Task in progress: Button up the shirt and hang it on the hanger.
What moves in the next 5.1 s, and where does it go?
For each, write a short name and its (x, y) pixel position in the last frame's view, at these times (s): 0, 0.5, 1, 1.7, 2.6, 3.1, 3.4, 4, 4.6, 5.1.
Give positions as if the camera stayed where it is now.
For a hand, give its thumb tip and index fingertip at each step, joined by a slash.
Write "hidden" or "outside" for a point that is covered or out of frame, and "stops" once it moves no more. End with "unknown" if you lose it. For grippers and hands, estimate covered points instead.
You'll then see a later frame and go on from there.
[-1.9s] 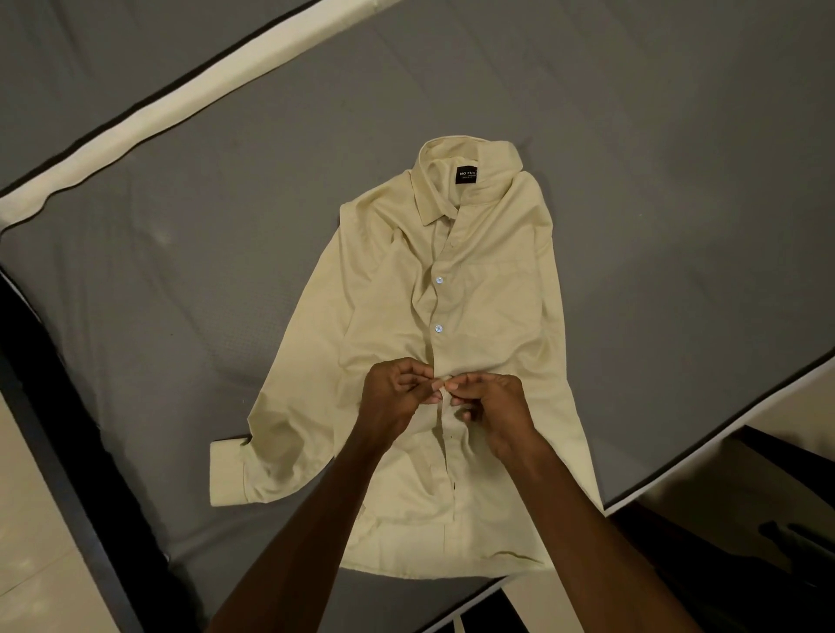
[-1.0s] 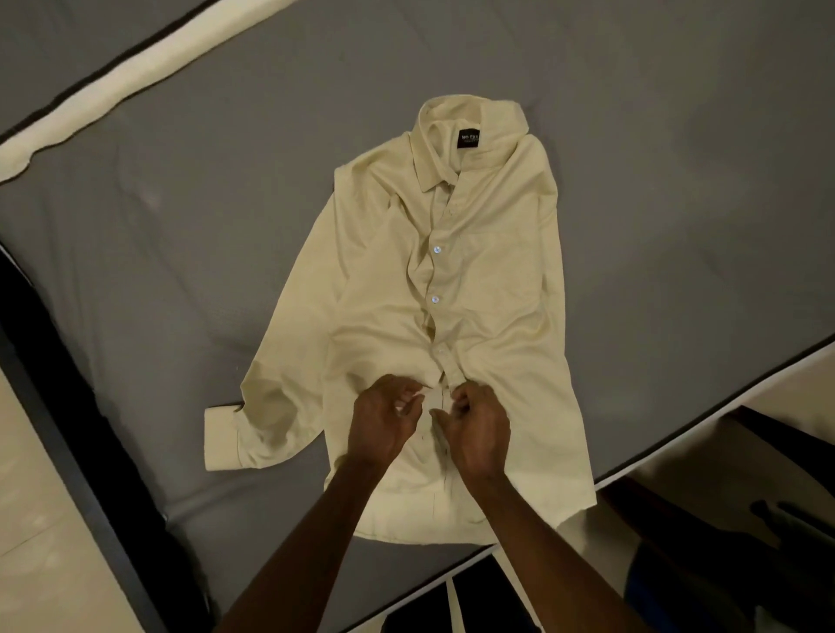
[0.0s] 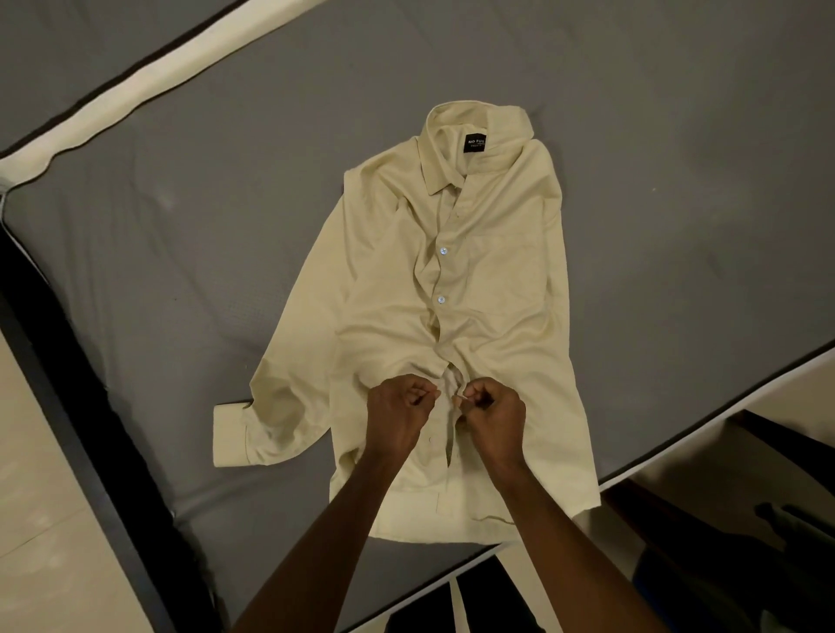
left hand: (437, 392)/(434, 393) (442, 399)/(443, 397) (452, 399)/(448, 392) (430, 411)/(430, 407) (444, 473)/(442, 472) (445, 473)/(449, 471) (441, 469)/(446, 466) (443, 460)/(453, 451) (447, 449)/(442, 436) (397, 363)/(411, 353)
right hand: (457, 404)/(462, 402) (456, 407)/(447, 404) (454, 406)/(449, 400) (460, 429)/(460, 424) (458, 470)/(463, 468) (457, 473)/(461, 470) (459, 474)/(454, 463) (457, 463)/(458, 458) (458, 455)/(455, 454) (514, 366)/(501, 372)

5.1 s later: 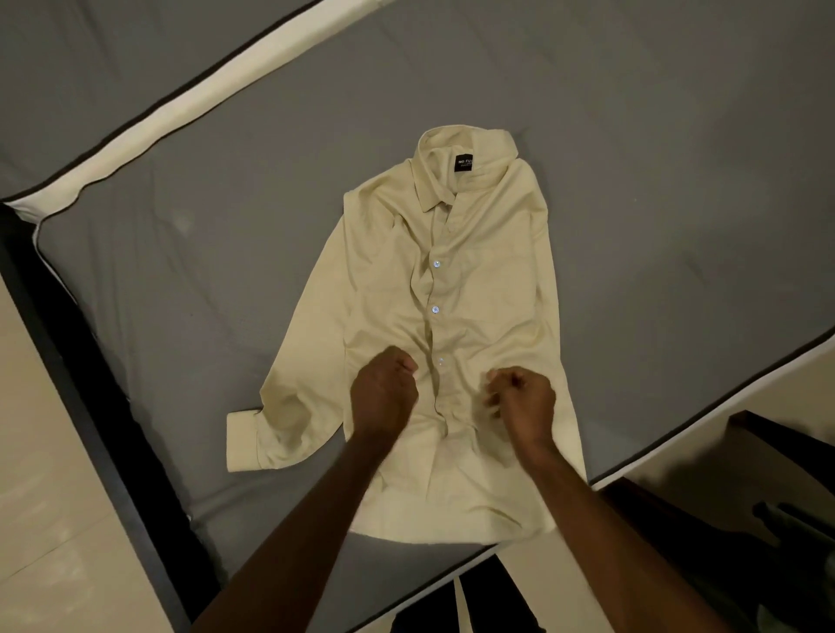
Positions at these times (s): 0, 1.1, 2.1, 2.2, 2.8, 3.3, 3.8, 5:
cream long-sleeved button-up shirt: (447, 339) (469, 358) hidden hidden hidden hidden hidden hidden
left hand: (396, 367)/(408, 358) (364, 258)/(366, 231) unknown
right hand: (506, 369)/(493, 375) (594, 259)/(580, 257) unknown

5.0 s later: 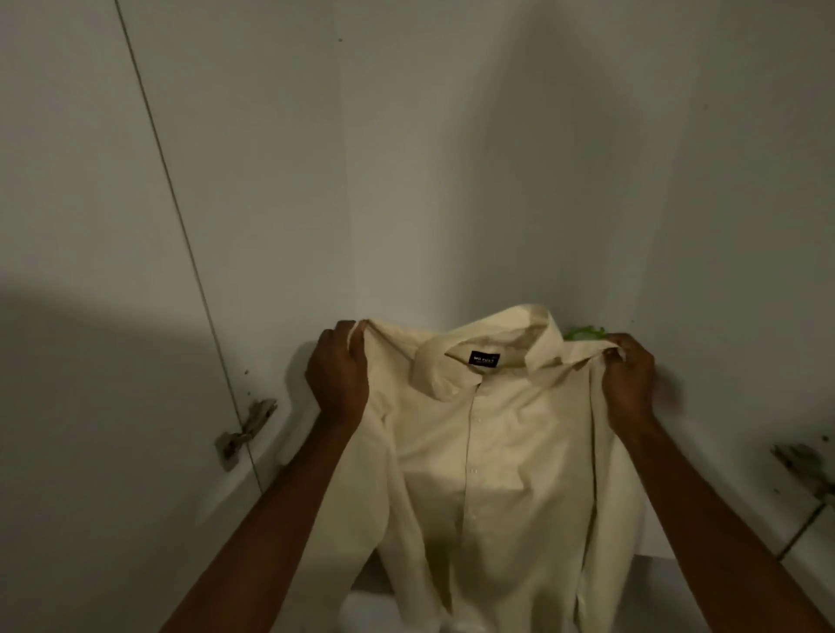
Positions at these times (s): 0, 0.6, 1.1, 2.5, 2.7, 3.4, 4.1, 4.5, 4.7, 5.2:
cream long-sleeved button-up shirt: (476, 496) (480, 487) (480, 485) (483, 471) (481, 471) (480, 480) (482, 458) (487, 444) stops
pink plastic hanger: (408, 361) (408, 361) (408, 361) (418, 364) (439, 321) (479, 325) (489, 331) (514, 341) (523, 347) (529, 350)
left hand: (361, 338)/(358, 344) (384, 379)/(383, 372) (471, 373)/(457, 364) (445, 362)/(441, 360) (445, 362)/(443, 359) (436, 350)/(435, 351) (444, 331)/(442, 335) (438, 329)/(446, 330) (431, 328)/(445, 327) (434, 339)/(435, 336)
right hand: (604, 369)/(592, 353) (570, 388)/(571, 392) (481, 368)/(509, 343) (452, 355)/(454, 349) (465, 319)/(460, 315) (499, 341)/(493, 332) (509, 296)/(494, 300) (535, 332)/(522, 327) (546, 342)/(531, 337) (547, 353)/(538, 352)

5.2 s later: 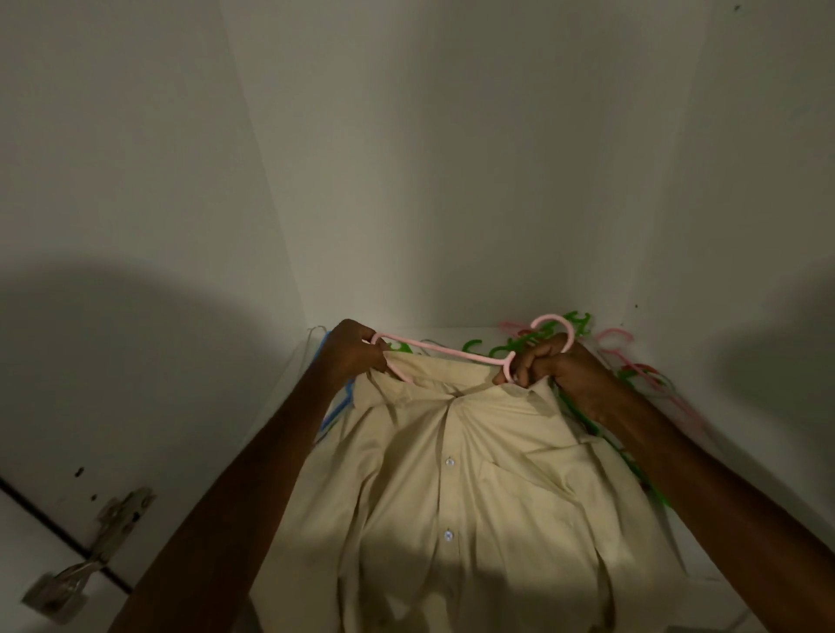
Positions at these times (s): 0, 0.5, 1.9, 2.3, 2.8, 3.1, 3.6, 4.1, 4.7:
cream long-sleeved button-up shirt: (454, 509) (451, 514) (445, 508) (442, 520) (439, 529) (442, 544) (446, 548) (449, 543) (443, 552)
pink plastic hanger: (505, 372) (499, 375) (490, 364) (466, 390) (427, 392) stops
left hand: (382, 361)/(384, 356) (369, 376)/(365, 370) (359, 337)/(349, 326) (380, 339)/(393, 340) (393, 368)/(378, 357) (394, 417)/(386, 417) (424, 393)/(412, 401) (439, 393)/(418, 393) (437, 420)/(432, 419)
right hand: (529, 379)/(517, 381) (519, 374)/(517, 373) (517, 339)/(492, 336) (483, 361)/(457, 360) (420, 356)/(429, 351) (471, 369)/(470, 366) (468, 374)/(484, 407) (471, 415)/(476, 409) (446, 426)/(455, 426)

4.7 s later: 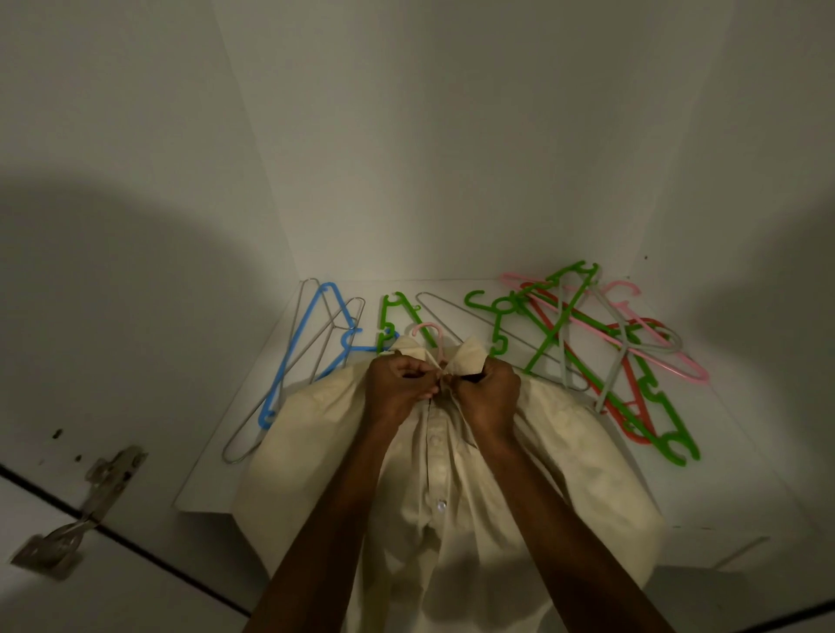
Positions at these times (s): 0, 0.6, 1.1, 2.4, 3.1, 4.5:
cream long-sleeved button-up shirt: (444, 502) (444, 505) (443, 508) (443, 506) (445, 506) (442, 481)
pink plastic hanger: (434, 351) (434, 351) (434, 351) (434, 351) (434, 351) (436, 312)
left hand: (437, 376)/(432, 375) (438, 375)/(438, 373) (433, 372)/(432, 369) (431, 380)/(433, 369) (431, 365)/(427, 368) (421, 319)/(406, 302)
right hand: (447, 382)/(457, 382) (444, 375)/(462, 379) (448, 379)/(449, 373) (438, 380)/(451, 358) (465, 329)/(477, 327) (444, 314)/(451, 301)

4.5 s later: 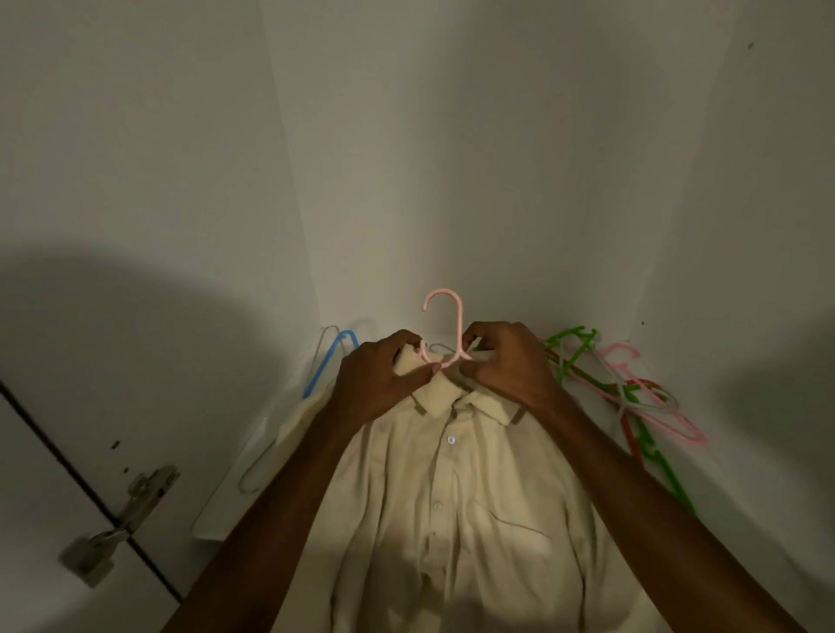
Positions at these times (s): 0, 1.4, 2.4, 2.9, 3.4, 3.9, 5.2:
cream long-sleeved button-up shirt: (446, 516) (594, 514) (523, 472) (564, 405) (710, 198) outside outside
pink plastic hanger: (447, 358) (639, 107) (560, 63) outside outside outside outside
left hand: (434, 364)/(420, 348) (362, 233)/(244, 258) (175, 163)/(233, 146) (284, 138)/(285, 151) outside outside outside
right hand: (454, 361)/(461, 350) (765, 223)/(724, 162) (794, 146)/outside outside outside unknown

